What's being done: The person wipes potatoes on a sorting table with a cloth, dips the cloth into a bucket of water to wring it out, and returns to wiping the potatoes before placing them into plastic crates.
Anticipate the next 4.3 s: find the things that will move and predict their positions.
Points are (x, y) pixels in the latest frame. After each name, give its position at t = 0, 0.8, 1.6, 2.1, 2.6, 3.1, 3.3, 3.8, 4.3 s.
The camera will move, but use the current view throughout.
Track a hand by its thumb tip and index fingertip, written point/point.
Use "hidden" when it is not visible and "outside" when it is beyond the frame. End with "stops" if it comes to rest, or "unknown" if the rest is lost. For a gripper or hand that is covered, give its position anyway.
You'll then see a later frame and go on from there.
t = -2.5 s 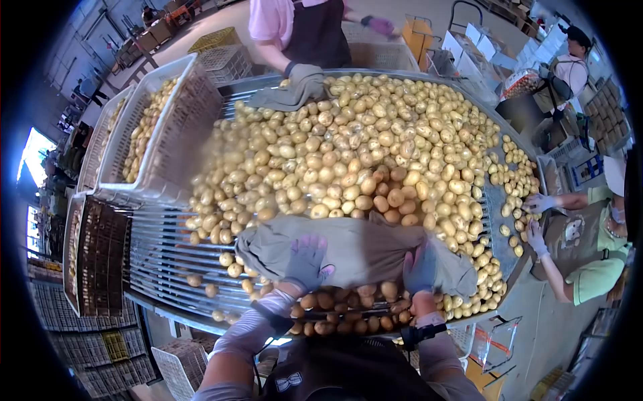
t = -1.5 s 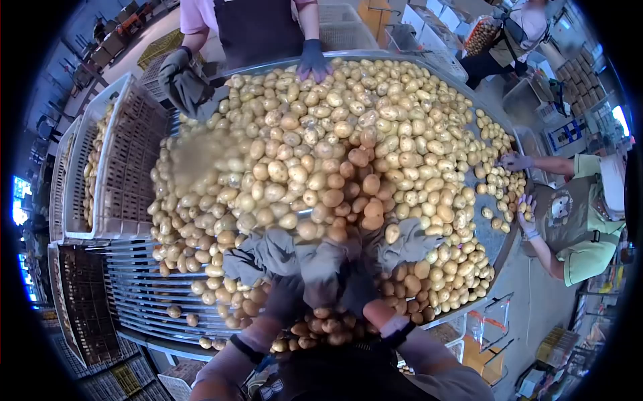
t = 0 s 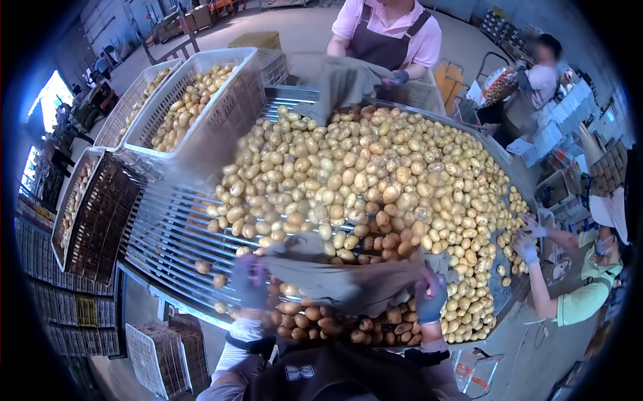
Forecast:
grey-brown wiping cloth: (342, 281) (340, 280) (325, 278) (319, 278) (318, 278) (315, 279) (331, 284) (357, 284) (301, 296)
picked yellow potato: hidden hidden hidden hidden (311, 234) (303, 227) (356, 263) hidden hidden
left hand: (261, 260)/(256, 257) (260, 264)/(272, 259) (289, 266)/(282, 245) (288, 265)/(279, 244) (290, 263)/(280, 242) (289, 265)/(281, 244) (290, 266)/(282, 247) (290, 267)/(284, 262) (208, 302)/(205, 289)
right hand: (423, 277)/(426, 267) (374, 254)/(384, 236) (377, 267)/(380, 253) (306, 200)/(305, 196) (309, 236)/(311, 224) (296, 236)/(306, 224) (349, 270)/(362, 250) (436, 365)/(455, 362) (377, 279)/(379, 259)

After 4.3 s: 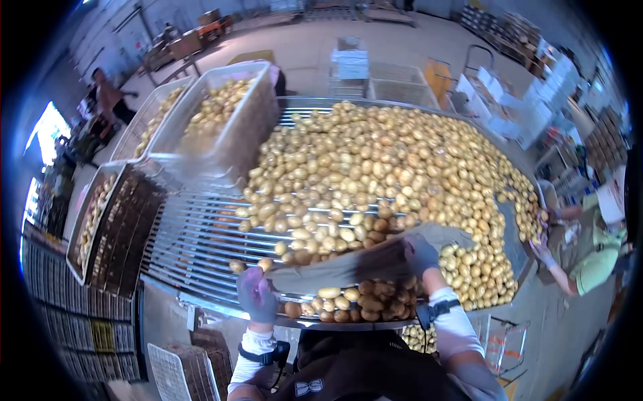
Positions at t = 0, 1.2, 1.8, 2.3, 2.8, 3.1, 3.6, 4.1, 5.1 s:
grey-brown wiping cloth: (347, 267) (305, 242) (282, 190) (296, 217) (354, 214) (358, 197) (348, 197) (337, 217) (338, 197)
left hand: (262, 279)/(257, 268) (255, 236)/(252, 229) (261, 191)/(255, 185) (281, 213)/(279, 212) (347, 197)/(347, 186) (350, 178)/(344, 162) (341, 186)/(335, 173) (326, 235)/(330, 217) (329, 206)/(330, 196)
right hand: (408, 249)/(406, 230) (392, 219)/(396, 214) (280, 147)/(290, 146) (294, 188)/(301, 186) (368, 201)/(375, 179) (377, 171)/(380, 151) (362, 159)/(359, 141) (353, 230)/(351, 209) (367, 192)/(368, 190)

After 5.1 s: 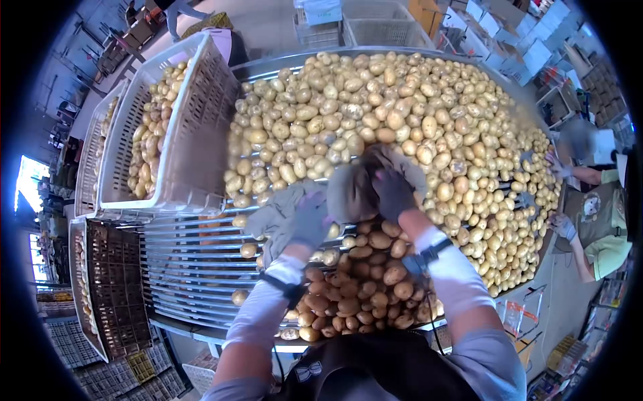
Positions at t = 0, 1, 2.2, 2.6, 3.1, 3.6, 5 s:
grey-brown wiping cloth: (340, 198) (450, 151) (428, 210) (391, 154) (402, 202) (397, 213) (429, 245)
left hand: (330, 212)/(328, 198) (412, 122)/(414, 103) (390, 245)/(385, 224) (381, 153)/(369, 126) (403, 221)/(391, 192) (402, 251)/(389, 221) (354, 288)/(337, 274)
right hand: (376, 186)/(377, 181) (473, 100)/(478, 89) (429, 219)/(427, 203) (386, 132)/(388, 118) (417, 208)/(411, 190) (417, 223)/(412, 204) (504, 177)/(498, 165)

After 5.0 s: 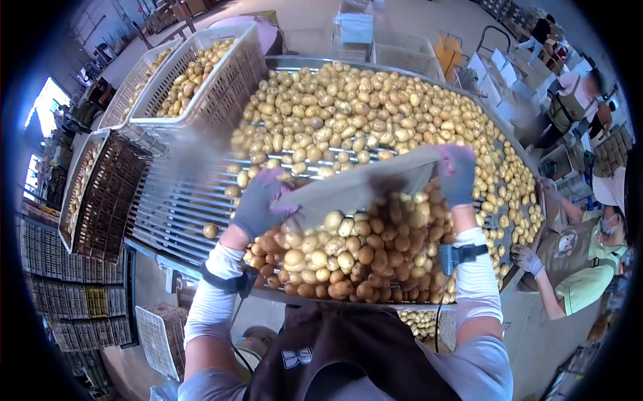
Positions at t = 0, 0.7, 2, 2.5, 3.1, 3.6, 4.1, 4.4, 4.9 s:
grey-brown wiping cloth: (362, 185) (373, 217) (367, 206) (358, 214) (359, 200) (361, 207) (232, 340) (123, 326) (134, 255)
left hand: (295, 201)/(285, 183) (376, 247)/(382, 233) (363, 233)/(365, 223) (358, 244)/(363, 232) (355, 162)/(363, 163) (303, 248)/(296, 216) (202, 272)/(193, 248) (123, 332)/(118, 319) (108, 301)/(102, 286)
right hand: (443, 155)/(438, 145) (399, 229)/(410, 209) (371, 223)/(366, 207) (364, 248)/(357, 233) (396, 213)/(399, 198) (407, 154)/(406, 142) (163, 380)/(141, 356) (81, 292)/(69, 266) (166, 167)/(154, 161)

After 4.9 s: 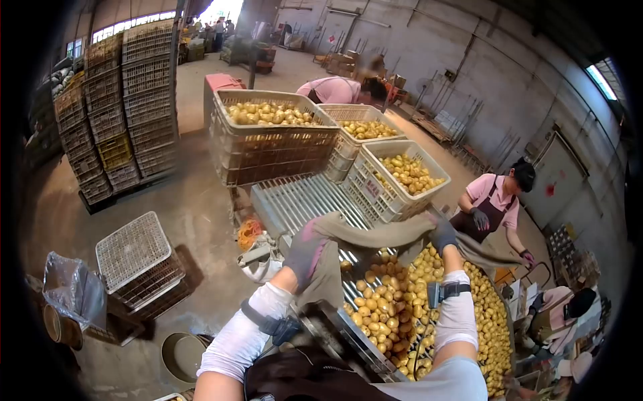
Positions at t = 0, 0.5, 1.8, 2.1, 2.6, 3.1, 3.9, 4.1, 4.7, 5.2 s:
grey-brown wiping cloth: (372, 236) (376, 220) hidden hidden hidden (169, 358) (182, 354) (178, 357) (192, 357) (157, 358)
left hand: (327, 230)/(330, 215) (341, 215)/(344, 201) outside (177, 390)/(182, 396) (177, 390)/(179, 394) (173, 390)/(176, 395) (174, 390)/(174, 394) (175, 390)/(175, 394) (177, 391)/(178, 396) (168, 355)/(157, 352)
right hand: (428, 224)/(423, 213) (439, 207)/(438, 198) (185, 344)/(186, 343) (185, 346)/(181, 348) (211, 356)/(209, 355) (172, 356)/(169, 354) (187, 355)/(183, 355) (183, 357)/(180, 357) (190, 357)/(194, 357) (141, 355)/(136, 361)

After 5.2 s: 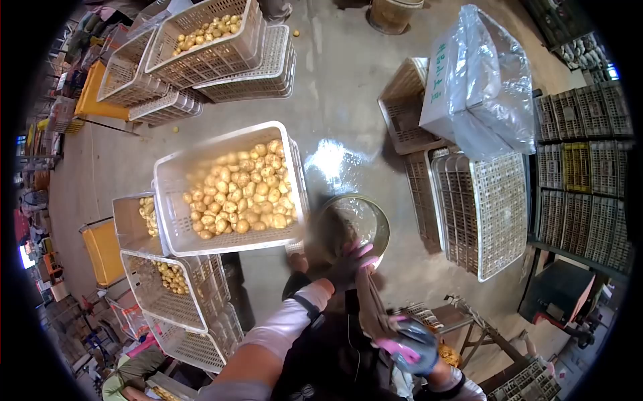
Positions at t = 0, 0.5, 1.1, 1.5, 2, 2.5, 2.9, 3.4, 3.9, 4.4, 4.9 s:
grey-brown wiping cloth: (372, 306) (391, 278) (373, 256) (364, 268) (367, 268) (357, 267) (360, 262) (380, 266) (375, 278) (368, 266) (398, 287)
left hand: (367, 271)/(376, 254) (363, 259)/(361, 246) (381, 294)/(382, 274) (356, 287)/(354, 264) (354, 246)/(356, 239) (363, 231)/(363, 226) (358, 227)/(352, 213) (367, 231)/(375, 220) (380, 247)/(383, 241) (374, 237)/(367, 232) (369, 220)/(394, 235)
right hand: (389, 345)/(381, 336) (426, 316)/(421, 309) (389, 232)/(365, 234) (385, 242)/(369, 243) (383, 258)/(365, 254) (368, 274)/(363, 263) (362, 276)/(370, 244) (405, 268)/(387, 269) (400, 287)/(379, 277) (355, 272)/(383, 252) (418, 288)/(391, 290)

